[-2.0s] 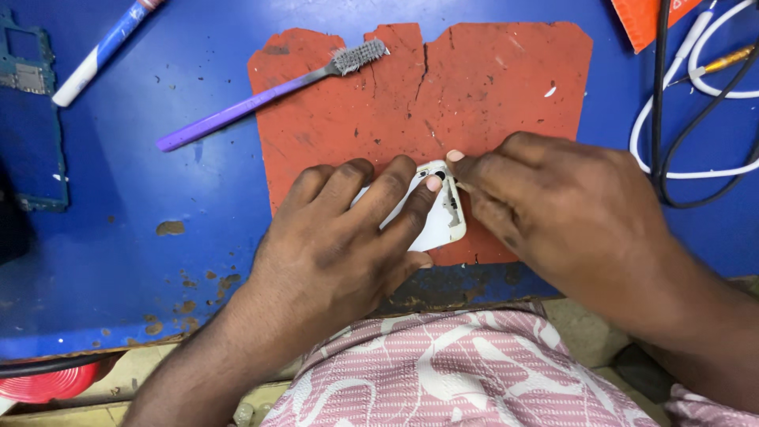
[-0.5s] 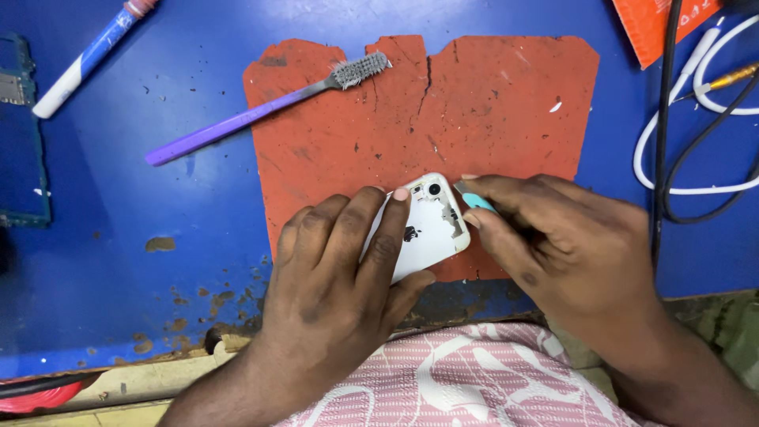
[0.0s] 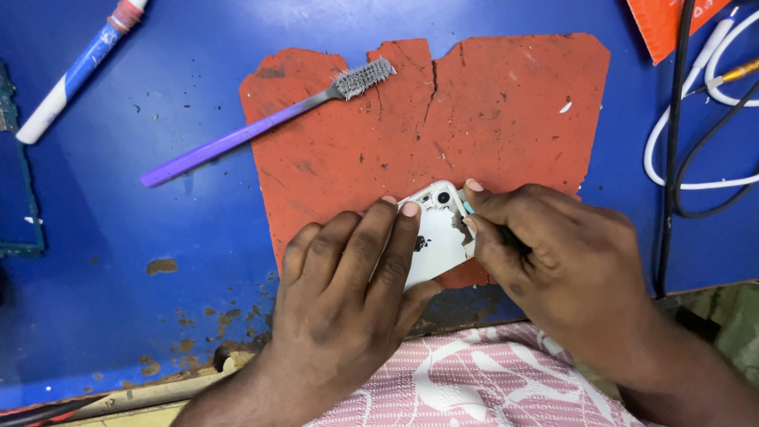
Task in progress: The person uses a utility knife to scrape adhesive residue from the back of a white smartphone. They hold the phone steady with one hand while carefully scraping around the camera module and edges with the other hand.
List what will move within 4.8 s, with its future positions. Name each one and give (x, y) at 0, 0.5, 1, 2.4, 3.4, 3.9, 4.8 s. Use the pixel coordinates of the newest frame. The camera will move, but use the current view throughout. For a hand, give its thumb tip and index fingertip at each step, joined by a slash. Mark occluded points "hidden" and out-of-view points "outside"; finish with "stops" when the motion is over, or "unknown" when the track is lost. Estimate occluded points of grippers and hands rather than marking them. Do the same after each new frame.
turquoise utility knife: (504, 234) (497, 222) (491, 211) (491, 219) (507, 246) (485, 212) (553, 222)
left hand: (437, 283)/(405, 210) (432, 280)/(405, 208) (425, 286)/(396, 210) (426, 292)/(395, 211) (429, 290)/(398, 212) (425, 287)/(398, 208) (421, 289)/(396, 213)
right hand: (469, 221)/(480, 208) (476, 228)/(481, 212) (487, 221)/(488, 200) (488, 228)/(485, 196) (476, 229)/(489, 219) (487, 224)/(484, 212) (488, 232)/(482, 207)

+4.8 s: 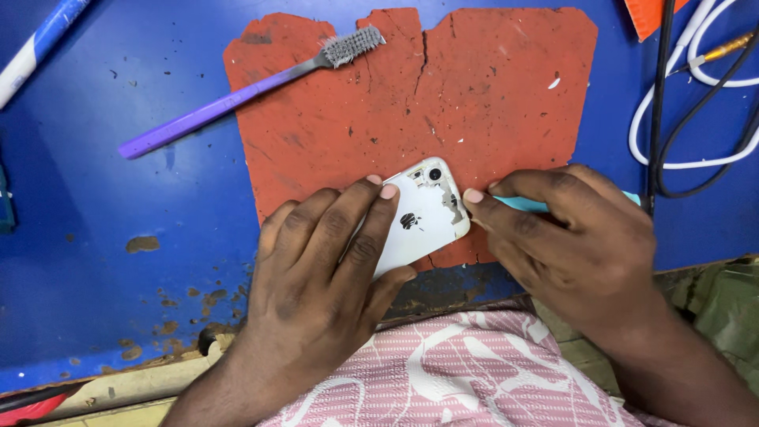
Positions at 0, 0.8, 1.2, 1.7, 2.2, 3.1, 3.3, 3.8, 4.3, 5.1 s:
turquoise utility knife: (540, 205) (547, 207) (554, 213) (525, 228) (512, 252) (516, 252) (514, 251) (512, 247) (512, 244) (519, 230)
right hand: (477, 217)/(471, 191) (513, 211)/(497, 173) (563, 223)/(556, 164) (534, 243)/(524, 206) (494, 275)/(482, 218) (496, 273)/(484, 211) (493, 272)/(480, 208) (500, 273)/(476, 208) (499, 268)/(474, 205) (505, 254)/(483, 194)

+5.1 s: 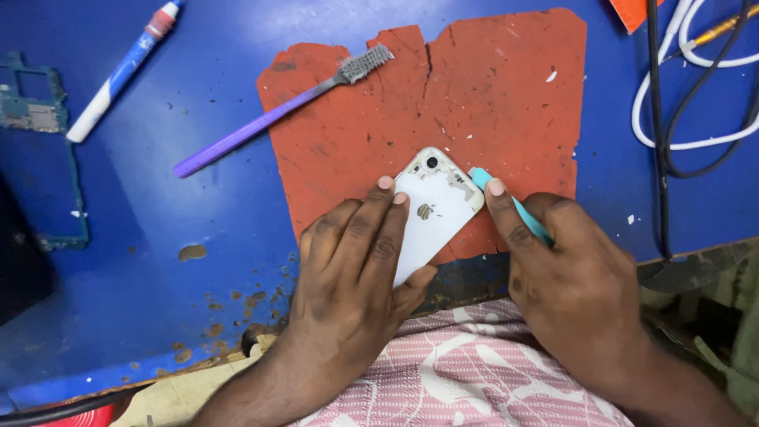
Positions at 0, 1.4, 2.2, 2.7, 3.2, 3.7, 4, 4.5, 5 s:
turquoise utility knife: (530, 223) (526, 208) (530, 235) (532, 234) (532, 232) (528, 236) (522, 236) (517, 231) (545, 189)
right hand: (519, 249)/(490, 191) (549, 243)/(520, 195) (510, 261)/(490, 205) (515, 258)/(494, 205) (513, 247)/(490, 202) (508, 261)/(487, 202) (499, 256)/(484, 204) (499, 253)/(481, 200) (543, 210)/(542, 153)

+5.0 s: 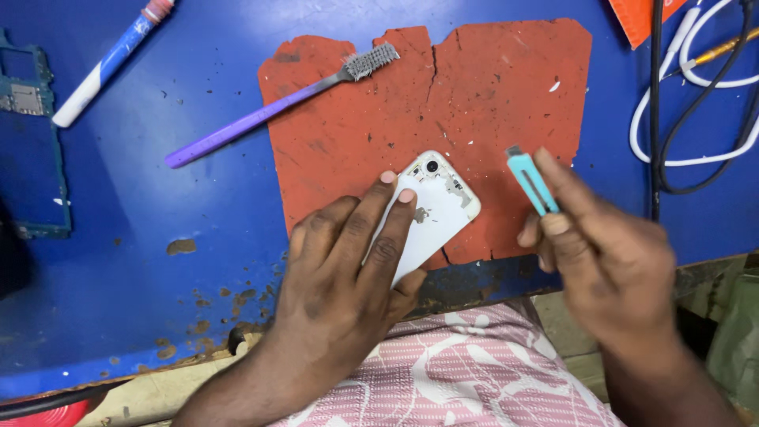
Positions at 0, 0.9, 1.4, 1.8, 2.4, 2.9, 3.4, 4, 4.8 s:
white smartphone: (417, 225) (401, 230) stops
turquoise utility knife: (542, 198) (599, 193) (575, 216) (575, 210) (566, 230) (564, 222) (566, 223) (577, 216) (578, 213)
right hand: (539, 219)/(541, 162) (495, 192)/(511, 178) (483, 192)/(516, 186) (489, 192)/(507, 181) (476, 198)/(511, 193) (478, 194)/(512, 190) (481, 194)/(509, 189) (485, 196)/(507, 185) (490, 204)/(497, 192)

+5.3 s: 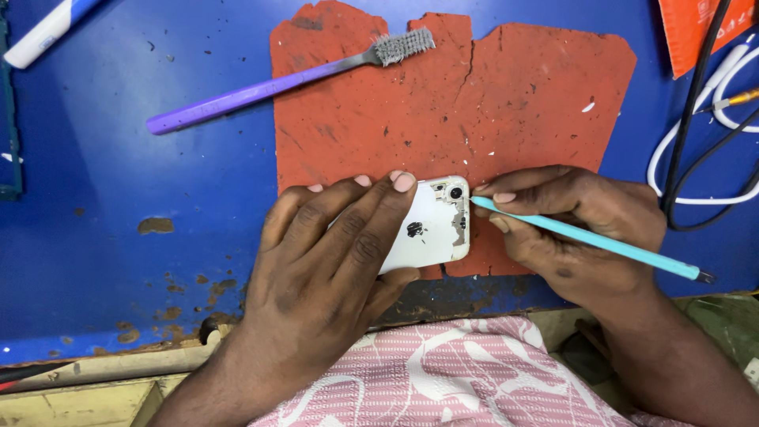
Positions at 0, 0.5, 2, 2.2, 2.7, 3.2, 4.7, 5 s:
turquoise utility knife: (586, 237) (588, 245) (603, 243) (590, 245) (589, 253) (566, 287) (553, 294) (549, 307)
right hand: (496, 211)/(515, 203) (502, 221)/(516, 210) (505, 225)/(513, 211) (495, 215)/(512, 209) (494, 214)/(525, 217) (482, 231)/(522, 229) (486, 229)/(519, 234) (483, 240)/(503, 235)

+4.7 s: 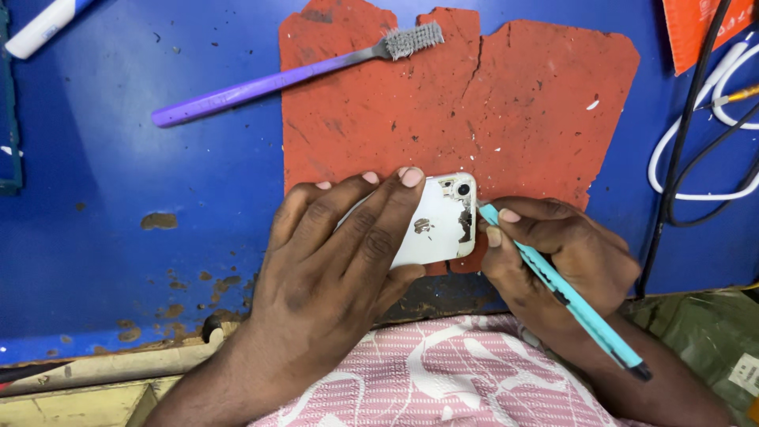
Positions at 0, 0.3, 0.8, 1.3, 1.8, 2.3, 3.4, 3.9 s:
white smartphone: (414, 228) (413, 227) (411, 226) (394, 206) (385, 201) (395, 204) (412, 227) (417, 227)
turquoise utility knife: (560, 288) (556, 301) (573, 277) (565, 175) stops
left hand: (419, 271)/(408, 180) (418, 272)/(407, 175) (414, 269)/(406, 176) (405, 248)/(384, 163) (401, 245)/(381, 158) (406, 248)/(386, 161) (425, 265)/(395, 181) (430, 263)/(398, 181)
right hand: (487, 226)/(520, 230) (484, 236)/(504, 231) (492, 223)/(520, 216) (539, 205)/(567, 176) (535, 200)/(556, 164) (702, 88)/(717, 77) (474, 244)/(477, 220) (472, 236)/(477, 215)

